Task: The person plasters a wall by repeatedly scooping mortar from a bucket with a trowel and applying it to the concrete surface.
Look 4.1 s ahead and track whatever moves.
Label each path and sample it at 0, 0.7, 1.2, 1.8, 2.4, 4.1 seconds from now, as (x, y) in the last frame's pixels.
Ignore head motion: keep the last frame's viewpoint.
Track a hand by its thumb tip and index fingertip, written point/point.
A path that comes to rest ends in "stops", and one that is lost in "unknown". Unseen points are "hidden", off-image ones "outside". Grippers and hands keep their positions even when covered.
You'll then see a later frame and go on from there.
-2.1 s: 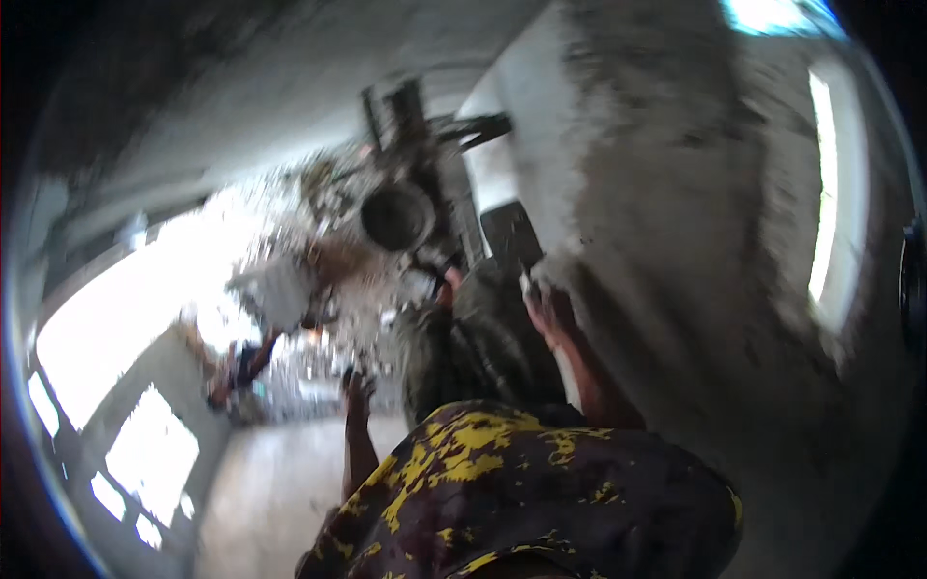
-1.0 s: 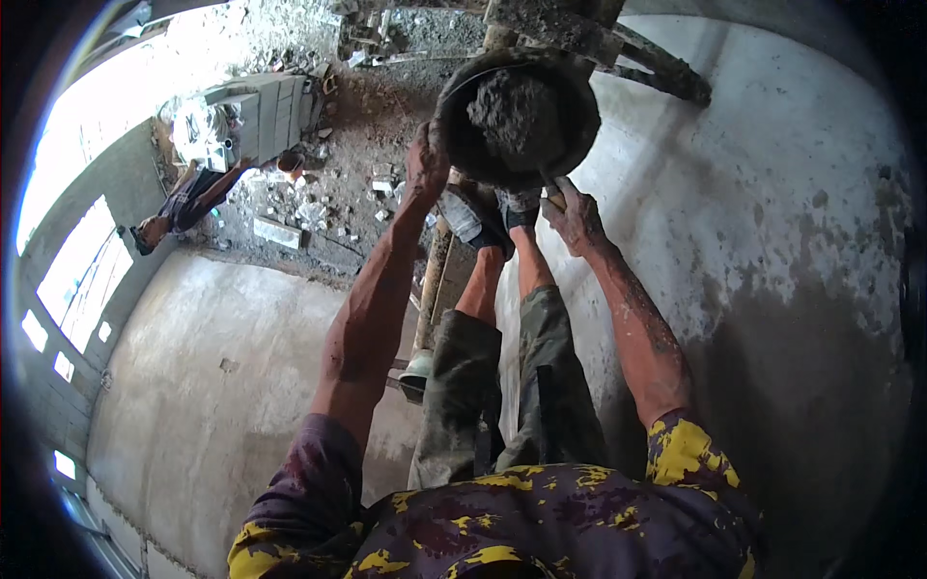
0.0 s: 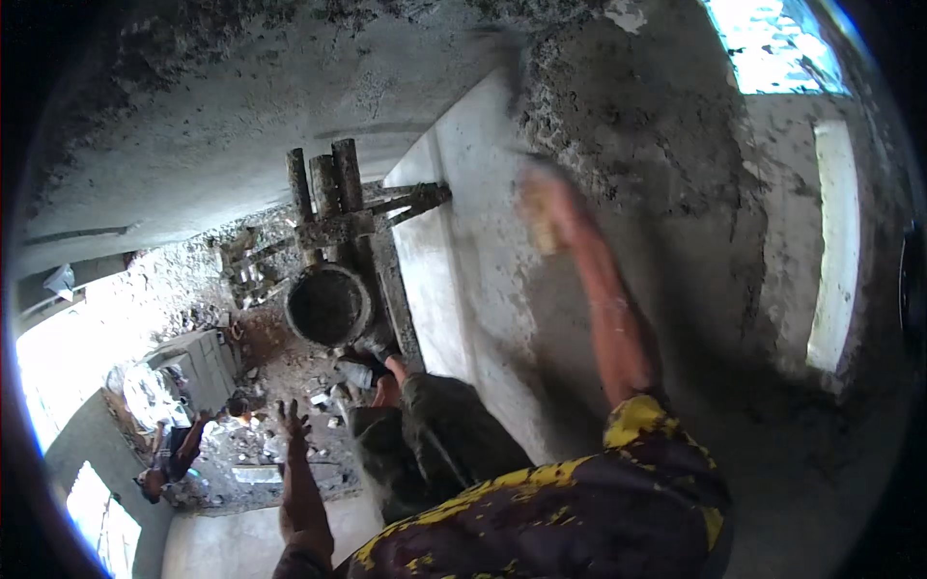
metal trowel with wooden handle: (519, 123) (362, 289) (358, 298) (376, 297) (493, 76) (671, 216)
round mortar bucket: (327, 305) (327, 305) (347, 294) stops
left hand: (305, 385)/(296, 381) (302, 307)/(307, 303) (320, 305)/(324, 307) (312, 305)/(313, 304) (282, 416)/(278, 411) (236, 476)/(228, 457)
right hand: (570, 203)/(559, 204) (379, 292)/(386, 287) (380, 312)/(386, 305) (409, 314)/(414, 309) (554, 211)/(531, 203) (635, 254)/(627, 252)

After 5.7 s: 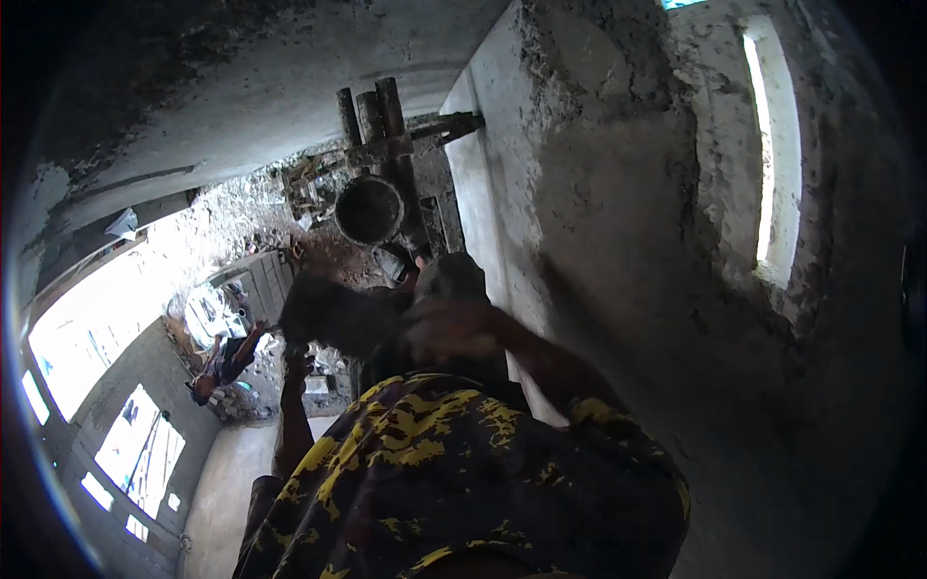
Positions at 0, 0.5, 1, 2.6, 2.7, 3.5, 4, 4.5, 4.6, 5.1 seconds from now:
metal trowel with wooden handle: (345, 318) (427, 209) (396, 206) (308, 69) outside (365, 247) (317, 275) (615, 177) (594, 219) (617, 54)
round mortar bucket: (369, 210) (369, 210) (375, 214) (291, 273) (292, 284) (376, 238) (316, 263) (286, 304) (285, 300) (335, 289)
left hand: (303, 343)/(298, 334) (316, 326)/(312, 316) (359, 233)/(361, 230) (285, 322)/(285, 312) (290, 331)/(284, 321) (349, 277)/(338, 254) (308, 307)/(314, 305) (286, 341)/(275, 331) (287, 347)/(271, 334) (315, 333)/(309, 333)
right hand: (431, 323)/(416, 320) (444, 238)/(453, 239) (406, 221)/(410, 220) (409, 135)/(401, 125) (523, 62)/(517, 80) (408, 267)/(414, 258) (359, 305)/(369, 286) (607, 241)/(593, 250) (576, 271)/(563, 278) (551, 86)/(564, 89)

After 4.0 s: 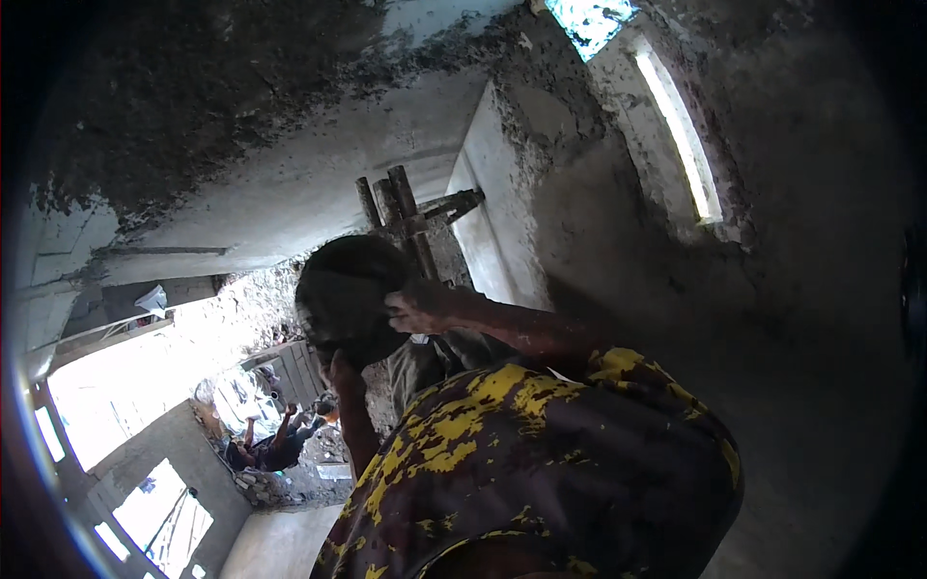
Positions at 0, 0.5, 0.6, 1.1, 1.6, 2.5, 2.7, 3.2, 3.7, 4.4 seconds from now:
metal trowel with wooden handle: (362, 301) (580, 195) (574, 233) (565, 104) (592, 157) (432, 305) (401, 327) (387, 257) (378, 310) (487, 110)
round mortar bucket: (358, 300) (333, 344) (329, 347) (392, 321) (370, 320) (409, 298) (378, 306) (341, 302) (350, 309) (323, 337)
left hand: (349, 346)/(353, 346) (326, 389)/(315, 379) (326, 398)/(311, 386) (355, 371)/(350, 370) (338, 375)/(330, 371) (399, 331)/(386, 310) (375, 341)/(363, 322) (346, 338)/(332, 322) (353, 347)/(343, 333) (322, 393)/(317, 387)
right hand: (398, 322)/(405, 309) (586, 244)/(578, 256) (569, 277)/(561, 286) (522, 141)/(533, 142) (561, 181)/(567, 180) (452, 319)/(458, 315) (421, 337)/(426, 331) (431, 271)/(437, 260) (422, 330)/(426, 325) (498, 126)/(491, 149)

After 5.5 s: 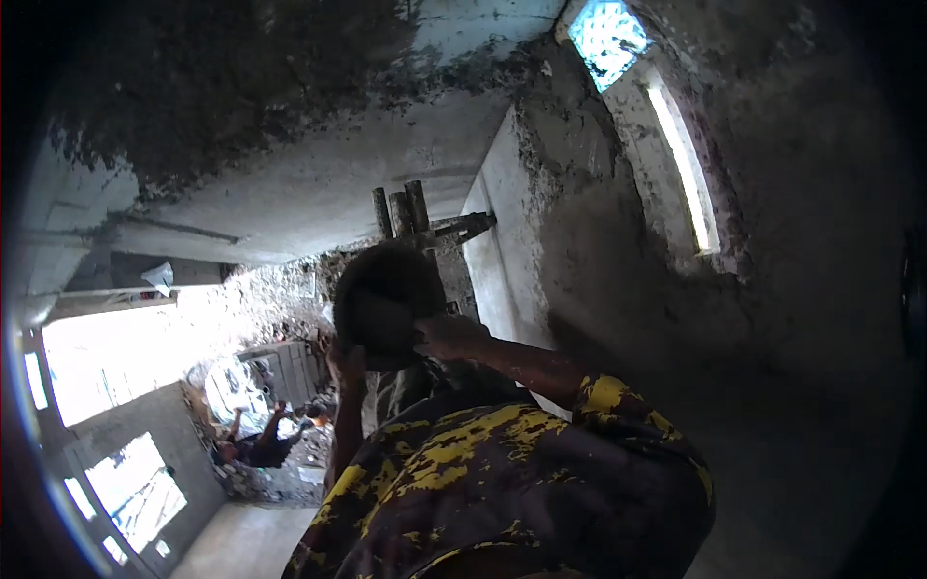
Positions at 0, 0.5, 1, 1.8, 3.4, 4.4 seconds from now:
metal trowel with wooden handle: (388, 324) (336, 287) (423, 174) (362, 299) (518, 100) (532, 92)
round mortar bucket: (388, 305) (324, 327) (339, 314) (367, 274) (326, 315) (335, 318)
left hand: (357, 344)/(352, 332) (324, 374)/(319, 362) (307, 372)/(314, 371) (339, 318)/(321, 298) (313, 351)/(307, 346) (326, 361)/(324, 362)
right hand: (420, 342)/(426, 329) (412, 289)/(407, 283) (436, 221)/(437, 212) (396, 308)/(405, 299) (512, 148)/(505, 151) (516, 115)/(533, 113)

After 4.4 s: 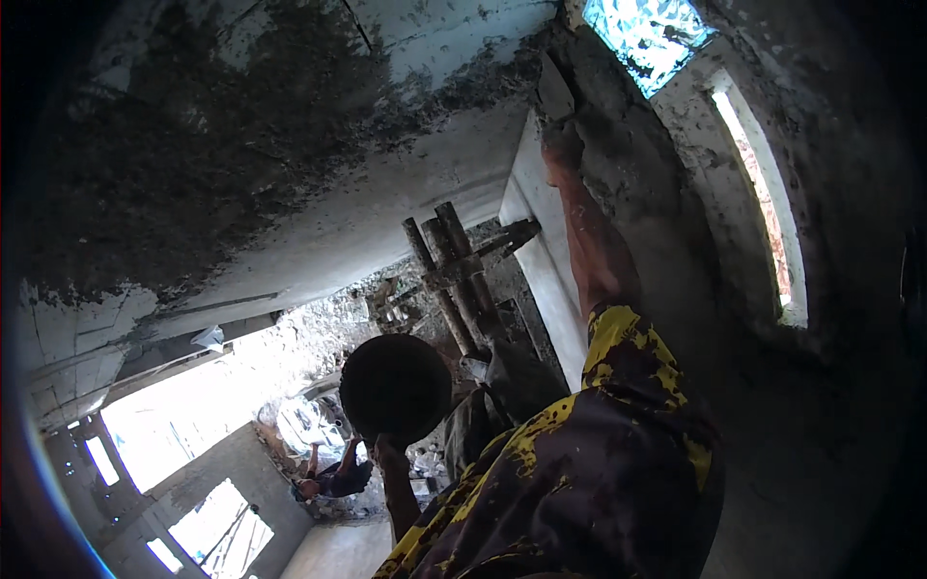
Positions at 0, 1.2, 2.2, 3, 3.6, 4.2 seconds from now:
metal trowel with wooden handle: (556, 96) (546, 315) (436, 351) (499, 223) (585, 132) (642, 195)
round mortar bucket: (395, 389) (466, 350) (424, 342) (401, 386) (408, 369) (419, 379)
left hand: (396, 435)/(394, 435) (431, 384)/(426, 373) (400, 390)/(391, 378) (386, 434)/(391, 435) (400, 417)/(396, 416) (415, 424)/(410, 424)
right hand: (544, 128)/(562, 120) (572, 354)/(579, 348) (478, 375)/(483, 359) (509, 261)/(515, 260) (575, 164)/(582, 169) (614, 237)/(621, 240)

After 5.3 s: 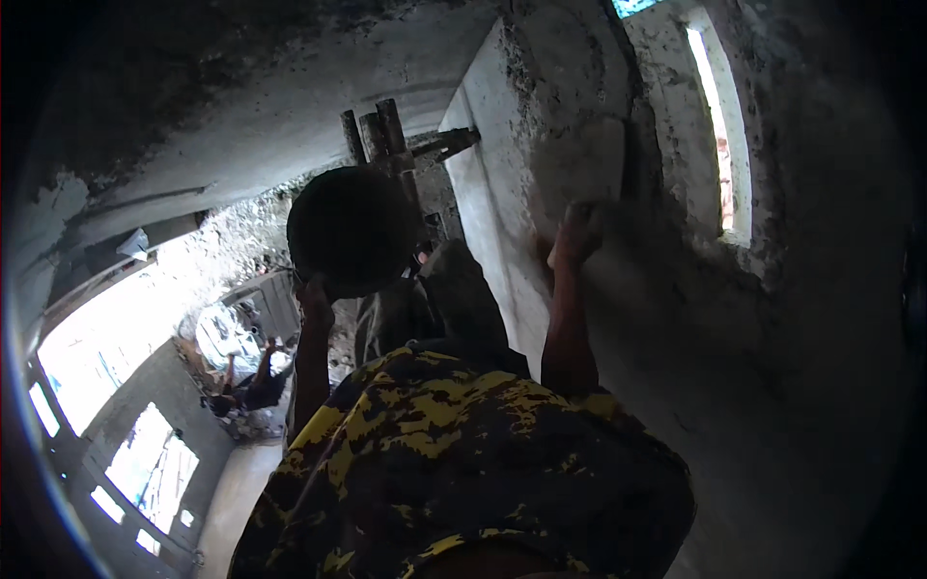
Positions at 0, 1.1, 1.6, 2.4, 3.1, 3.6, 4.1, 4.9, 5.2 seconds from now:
metal trowel with wooden handle: (604, 166) (370, 230) (382, 282) (370, 244) (434, 180) (365, 248) (339, 233) (449, 193) (404, 217)
round mortar bucket: (352, 232) (370, 211) (364, 234) (363, 220) (359, 231) (350, 222) (341, 222) (335, 246) (393, 204)
left hand: (332, 285)/(325, 276) (342, 245)/(332, 228) (335, 298)/(323, 259) (334, 273)/(322, 250) (339, 273)/(320, 241) (328, 268)/(308, 238) (315, 271)/(313, 261) (302, 285)/(301, 277) (369, 233)/(358, 224)
right hand: (575, 197)/(585, 200) (388, 211)/(382, 194) (412, 277)/(414, 286) (398, 266)/(410, 271) (467, 204)/(475, 204) (394, 270)/(385, 258) (378, 261)/(388, 246) (481, 234)/(489, 237) (425, 225)/(424, 215)

